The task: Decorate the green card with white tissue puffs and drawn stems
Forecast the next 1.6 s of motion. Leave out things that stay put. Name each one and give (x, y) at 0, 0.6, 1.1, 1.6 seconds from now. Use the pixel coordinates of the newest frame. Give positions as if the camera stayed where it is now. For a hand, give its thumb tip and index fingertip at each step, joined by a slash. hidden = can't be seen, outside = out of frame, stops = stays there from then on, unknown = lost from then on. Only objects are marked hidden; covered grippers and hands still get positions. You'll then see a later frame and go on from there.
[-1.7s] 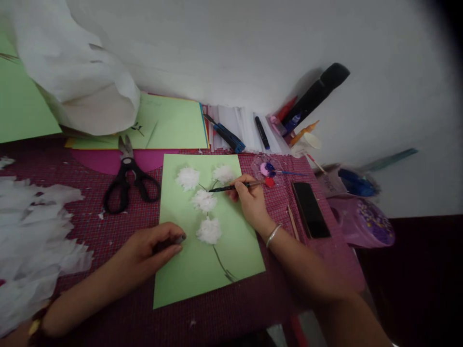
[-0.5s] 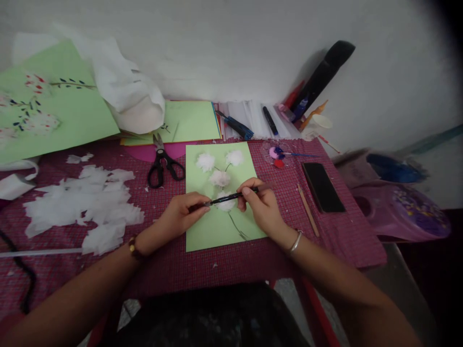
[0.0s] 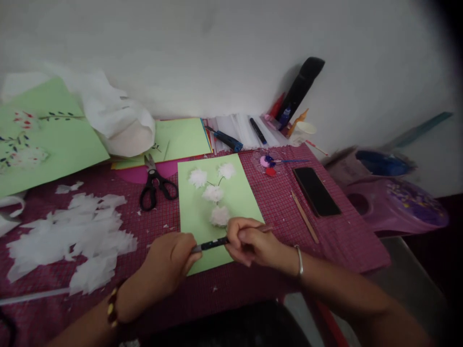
dark marker pen: (226, 240) (234, 198) (196, 145) (183, 140)
left hand: (199, 249)/(190, 256) (201, 224)/(200, 216) (175, 217)/(185, 218) (168, 224)/(151, 235)
right hand: (235, 238)/(236, 247) (237, 203)/(233, 206) (193, 148)/(196, 140) (284, 132)/(280, 131)

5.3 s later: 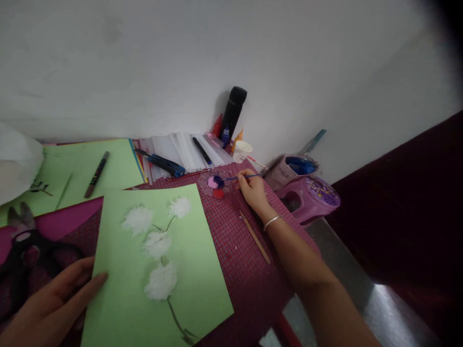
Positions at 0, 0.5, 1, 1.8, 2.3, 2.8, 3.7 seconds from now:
thin blue paintbrush: (239, 177) (236, 178) (239, 179) (206, 215) (204, 207) (210, 204) (202, 206)
right hand: (239, 174)/(237, 178) (236, 177)/(233, 179) (241, 175)/(240, 178) (205, 209)/(200, 216) (203, 203)/(202, 208) (209, 199)/(207, 205) (200, 201)/(200, 207)

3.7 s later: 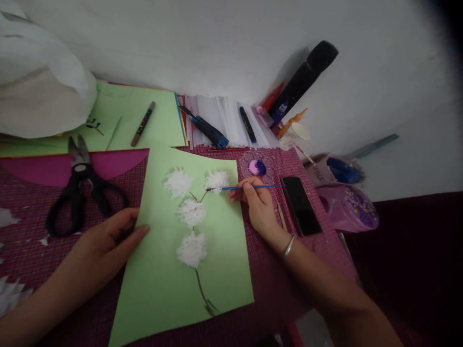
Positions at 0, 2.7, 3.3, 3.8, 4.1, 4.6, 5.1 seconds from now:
thin blue paintbrush: (245, 187) (247, 190) (244, 192) (301, 167) (292, 167) (303, 171) (243, 190)
right hand: (245, 181)/(240, 188) (248, 184)/(243, 190) (245, 185)/(241, 193) (300, 161)/(293, 167) (290, 162)/(284, 167) (296, 165)/(289, 169) (245, 183)/(241, 190)

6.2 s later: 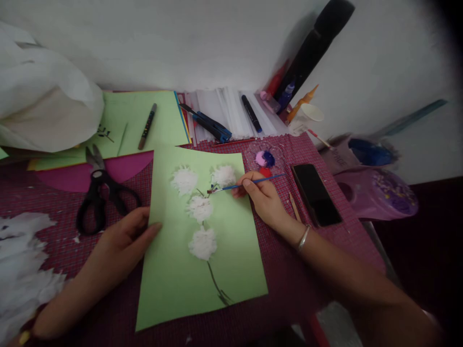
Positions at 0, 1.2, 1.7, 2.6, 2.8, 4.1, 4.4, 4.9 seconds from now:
thin blue paintbrush: (246, 184) (245, 183) (321, 153) (296, 165) (249, 184) stops
right hand: (242, 179)/(239, 186) (243, 177)/(240, 184) (316, 145)/(305, 153) (297, 157)/(289, 163) (252, 176)/(248, 182) (246, 176)/(242, 184) stops

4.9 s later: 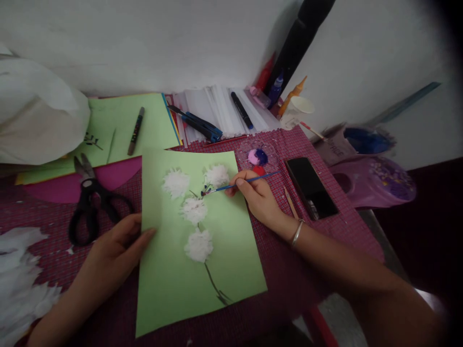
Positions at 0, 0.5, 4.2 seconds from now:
green card with white tissue flowers: (197, 233) (196, 234) (209, 227)
thin blue paintbrush: (240, 183) (241, 182) (284, 166)
left hand: (156, 230)/(156, 223) (156, 230)/(156, 223) (90, 294)/(106, 277)
right hand: (235, 178)/(232, 185) (239, 176)/(236, 184) (304, 158)/(309, 177)

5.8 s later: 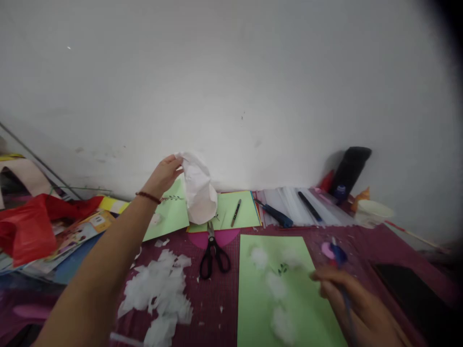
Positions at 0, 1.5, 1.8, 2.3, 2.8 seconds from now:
thin blue paintbrush: hidden (252, 203) (303, 321) outside hidden
white tissue sheet: (198, 186) (217, 244) outside hidden hidden

